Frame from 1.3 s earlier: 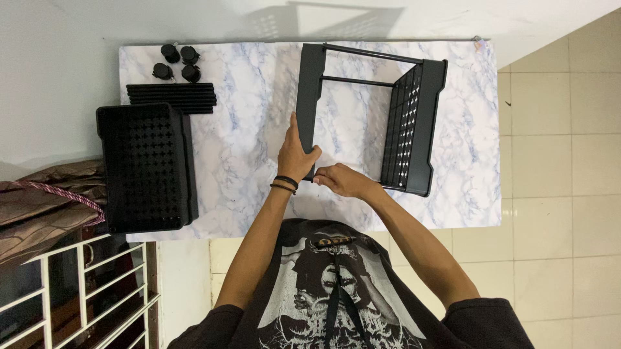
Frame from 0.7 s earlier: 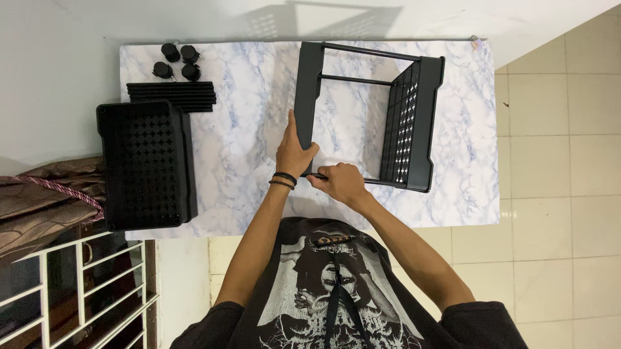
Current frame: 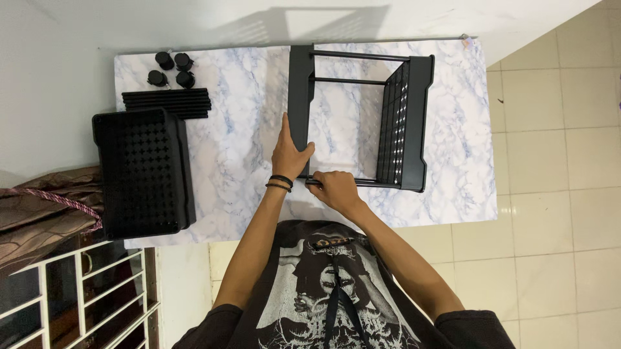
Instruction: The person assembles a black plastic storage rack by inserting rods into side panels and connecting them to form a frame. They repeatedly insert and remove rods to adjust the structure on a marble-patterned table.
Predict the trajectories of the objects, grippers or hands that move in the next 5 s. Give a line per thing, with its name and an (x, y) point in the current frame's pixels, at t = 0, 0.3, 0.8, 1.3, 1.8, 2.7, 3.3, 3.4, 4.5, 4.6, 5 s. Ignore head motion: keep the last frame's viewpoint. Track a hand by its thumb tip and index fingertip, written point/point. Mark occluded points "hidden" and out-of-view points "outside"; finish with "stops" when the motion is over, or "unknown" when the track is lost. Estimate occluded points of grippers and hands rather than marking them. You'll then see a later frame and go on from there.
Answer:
black plastic rack frame of two baskets joined by rods: (356, 118) (357, 122) (354, 123) (343, 112) (346, 105) (330, 113) (330, 158) (327, 161) (346, 130) stops
left hand: (312, 145)/(283, 112) (314, 148)/(282, 120) (299, 163)/(285, 143) (284, 163)/(279, 149) (294, 173)/(290, 162) (275, 181)/(262, 156) (262, 132)/(248, 127) (267, 122)/(251, 122) (264, 134)/(253, 105) (265, 158)/(251, 118) (293, 173)/(270, 145)
right hand: (308, 185)/(318, 186) (328, 184)/(336, 171) (406, 173)/(419, 165) (400, 157)/(413, 143) (365, 143)/(376, 123) (382, 126)/(386, 111) (402, 119)/(405, 108) (404, 118)/(406, 112) (416, 79)/(415, 84) (419, 77)/(417, 81) (450, 143)/(426, 133)

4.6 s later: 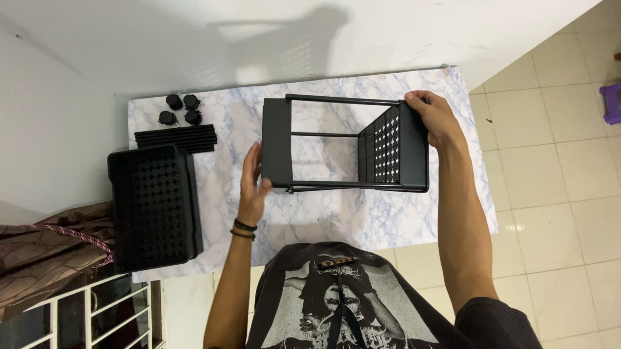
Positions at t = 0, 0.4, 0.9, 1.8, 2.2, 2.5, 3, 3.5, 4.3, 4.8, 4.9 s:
black plastic rack frame of two baskets joined by rods: (345, 145) (344, 147) (343, 150) (334, 175) (333, 172) (333, 172) (336, 155) (335, 154) (336, 156) (342, 157) (343, 158)
left hand: (273, 180)/(256, 144) (298, 192)/(275, 167) (284, 171)/(262, 152) (288, 152)/(275, 149) (289, 149)/(276, 151) (292, 146)/(275, 148) (281, 194)/(262, 178) (273, 197)/(264, 183) (270, 197)/(265, 183) (279, 196)/(272, 183) (282, 195)/(275, 182)
right hand: (408, 94)/(406, 97) (443, 151)/(420, 144) (440, 167)/(422, 148) (388, 122)/(394, 135) (384, 120)/(389, 129) (382, 120)/(384, 122) (316, 199)/(314, 193) (291, 220)/(302, 229) (289, 224)/(306, 228) (304, 218)/(304, 220) (305, 220)/(304, 216)

